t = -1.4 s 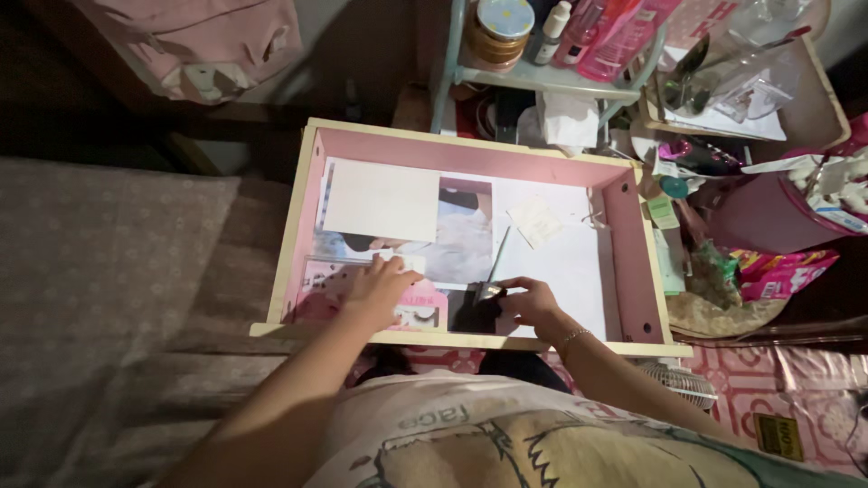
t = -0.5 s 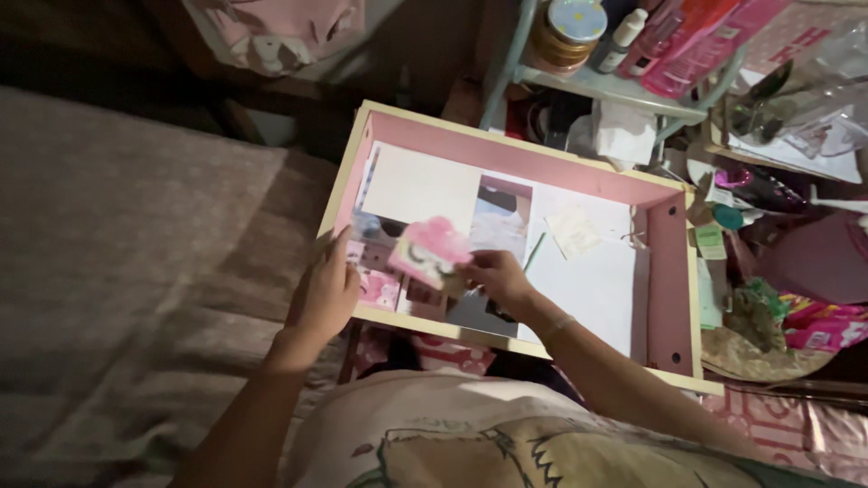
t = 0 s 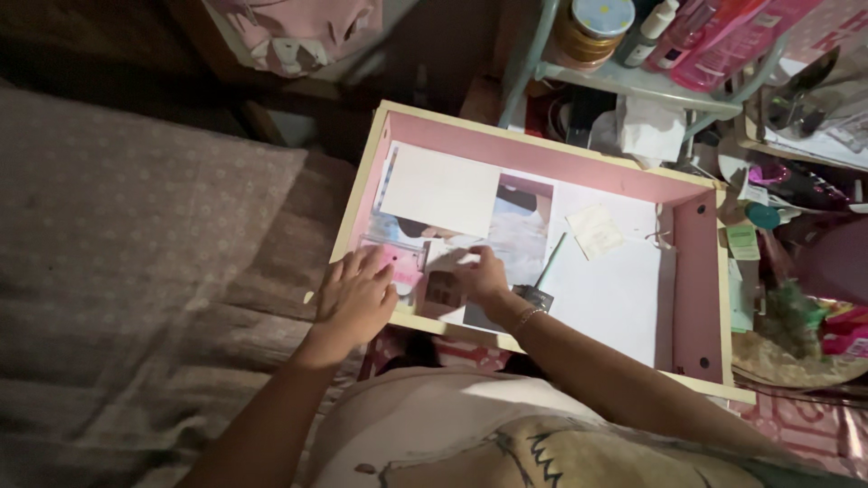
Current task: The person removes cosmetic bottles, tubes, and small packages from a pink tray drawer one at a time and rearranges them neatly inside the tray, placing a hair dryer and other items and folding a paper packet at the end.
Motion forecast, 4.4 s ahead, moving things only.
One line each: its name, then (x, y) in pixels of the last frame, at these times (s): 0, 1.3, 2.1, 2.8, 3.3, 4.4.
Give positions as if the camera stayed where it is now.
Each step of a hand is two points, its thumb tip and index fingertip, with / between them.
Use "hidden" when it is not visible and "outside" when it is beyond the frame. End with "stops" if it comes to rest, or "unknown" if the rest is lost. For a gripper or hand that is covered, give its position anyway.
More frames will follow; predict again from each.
pink false eyelash box: (395, 270) (387, 274) (402, 273) (483, 260) (537, 259) (537, 261)
white press-on nails box: (442, 281) (418, 277) (415, 257) (407, 265) (481, 270) (429, 258)
left hand: (392, 289)/(388, 265) (370, 269)/(391, 249) (384, 254)/(397, 214) (411, 288)/(411, 235) (497, 297)/(473, 219) (472, 303)/(455, 244)
right hand: (456, 270)/(466, 253) (426, 241)/(405, 257) (426, 287)/(426, 273) (510, 282)/(515, 273) (553, 281)/(559, 276) (562, 288)/(568, 280)

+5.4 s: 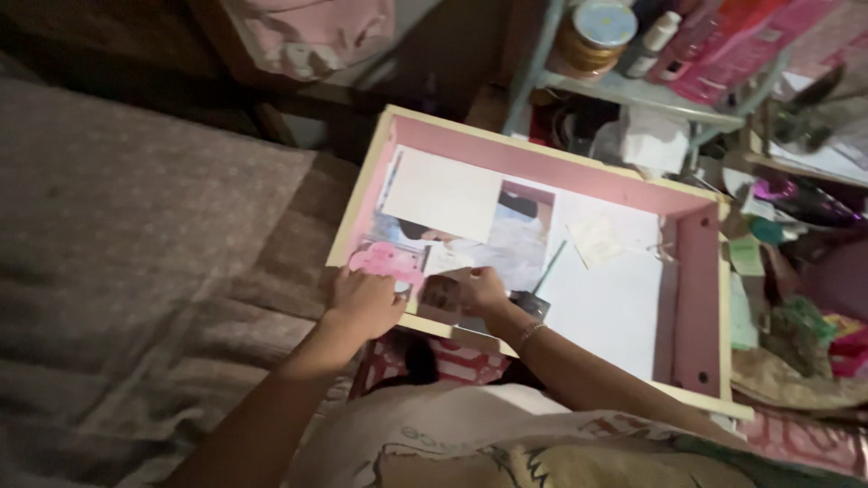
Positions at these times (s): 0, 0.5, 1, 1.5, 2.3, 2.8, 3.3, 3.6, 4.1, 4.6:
purple-capped deodorant bottle: hidden hidden (753, 300) (732, 311) (801, 320) (801, 334) (799, 317) (805, 306) (861, 146) (750, 68)
left hand: (403, 297)/(392, 284) (454, 289)/(451, 279) (615, 315)/(613, 314) (745, 344)/(748, 332) (844, 333)/(782, 292) (841, 367)/(803, 305) (805, 355)/(776, 298) (791, 339)/(765, 300) (789, 259)/(730, 198) (640, 241)/(617, 197)
right hand: (457, 278)/(462, 275) (543, 276)/(529, 277) (776, 301)/(757, 306) (732, 329)/(732, 333) outside/(832, 296) (807, 314)/(778, 318) (831, 293)/(797, 299) outside/(832, 287) outside (784, 75)/(789, 56)

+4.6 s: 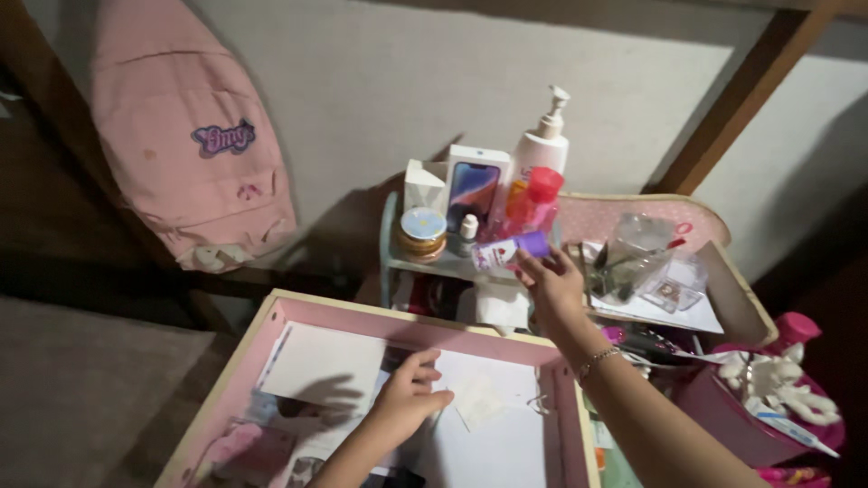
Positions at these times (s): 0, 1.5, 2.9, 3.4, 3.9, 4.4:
purple-capped deodorant bottle: (509, 252) (442, 231) (462, 213) stops
small pink perfume bottle: hidden hidden hidden hidden (497, 230) (502, 253)
left hand: (450, 397)/(436, 357) (421, 275)/(424, 232) (471, 220)/(464, 198) (463, 223)/(463, 191) (472, 242)/(475, 227) (472, 244)/(474, 237)
right hand: (525, 256)/(533, 243) (461, 239)/(457, 215) (474, 237)/(475, 222) (472, 238)/(475, 222) (485, 226)/(490, 211) (500, 251)/(508, 240)

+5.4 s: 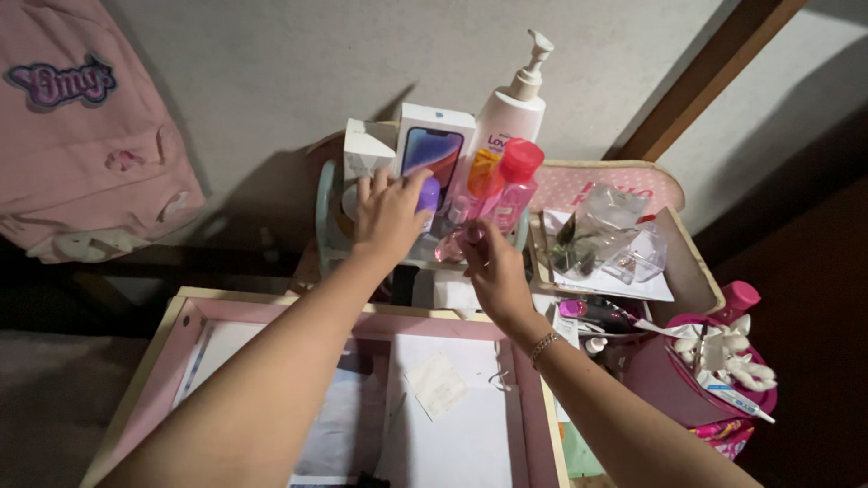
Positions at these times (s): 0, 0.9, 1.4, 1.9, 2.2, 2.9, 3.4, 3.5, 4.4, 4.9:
small pink perfume bottle: (457, 245) (439, 236) stops
white tube with teal cap: hidden hidden (564, 339) (564, 339) (564, 339) (566, 345) (574, 351) (575, 354) (526, 479) outside
small light green box: (569, 380) (569, 380) (569, 380) (569, 380) (569, 380) (559, 376) (564, 379) (563, 381) (575, 399) (575, 399)
left hand: (430, 215)/(429, 170) (421, 224)/(417, 174) (437, 324)/(441, 303) (515, 450)/(520, 425) (583, 467)/(579, 437) (573, 474)/(568, 446) (563, 467)/(555, 442) (555, 456)/(546, 432) (425, 485)/(410, 449) outside/(393, 486)
right hand: (463, 246)/(467, 229) (443, 228)/(451, 197) (489, 330)/(491, 310) (524, 435)/(526, 392) (595, 424)/(598, 396) (588, 394)/(595, 357) (596, 389)/(598, 370) (598, 389)/(597, 371) outside outside

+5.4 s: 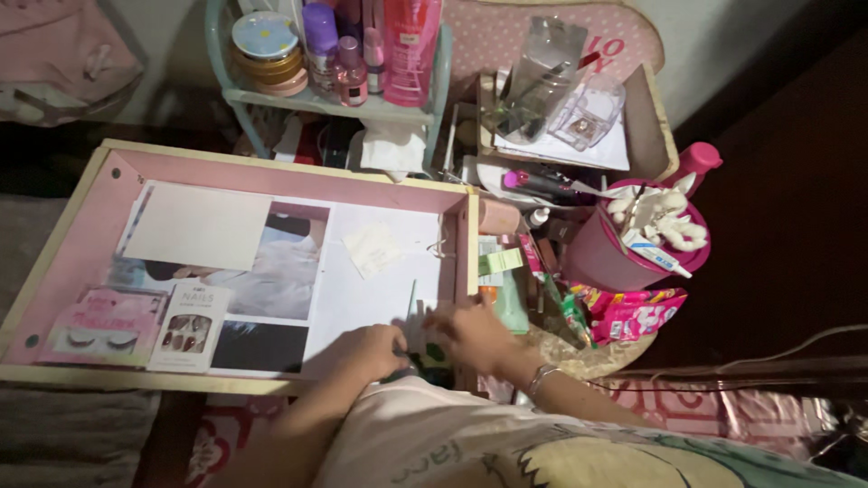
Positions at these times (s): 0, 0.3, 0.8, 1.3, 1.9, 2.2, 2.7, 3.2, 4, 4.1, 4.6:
white tube with teal cap: (434, 342) (446, 357) stops
small dropper bottle with white cap: (536, 218) (538, 219) (541, 216) (487, 276) (409, 313) (407, 319) (443, 336) stops
pale pink cosmetic bottle: (498, 217) (498, 217) (498, 217) (498, 217) (498, 217) (498, 217) (498, 217) (498, 217) (498, 216) (500, 216) (508, 260)
left hand: (403, 365)/(400, 349) (412, 364)/(408, 340) (433, 299)/(427, 275) (501, 292)/(499, 251) (427, 318)/(415, 306) (425, 325)/(409, 311) (456, 345)/(444, 325) (450, 370)/(448, 333) (437, 327)/(428, 294) (442, 310)/(435, 279) (511, 282)/(514, 229)
right hand: (443, 337)/(429, 325) (528, 232)/(535, 217) (550, 200)/(556, 203) (518, 268)/(515, 262) (529, 309)/(512, 298) (533, 319)/(517, 311) (551, 334)/(534, 323) (549, 328)/(534, 316) (506, 214)/(527, 203) (510, 200)/(530, 191) (505, 266)/(503, 252)

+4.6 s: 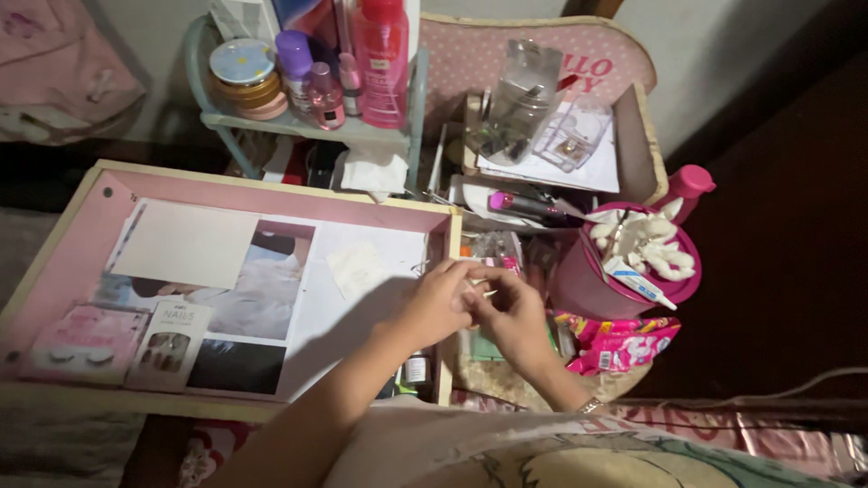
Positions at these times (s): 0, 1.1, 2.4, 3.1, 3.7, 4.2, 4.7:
pale pink cosmetic bottle: (477, 287) (558, 312) (402, 313) (399, 277) (406, 269) (404, 274) (306, 251)
left hand: (476, 311)/(480, 257) (498, 332)/(500, 336) (411, 316)/(410, 314) (418, 319)/(417, 298) (417, 303)/(412, 269) (393, 281)/(374, 251) (269, 271)/(256, 247)
right hand: (469, 295)/(469, 280) (583, 326)/(585, 310) (424, 302)/(402, 314) (624, 229)/(620, 236) (687, 212)/(702, 190) (439, 255)/(440, 235) (309, 249)/(316, 241)

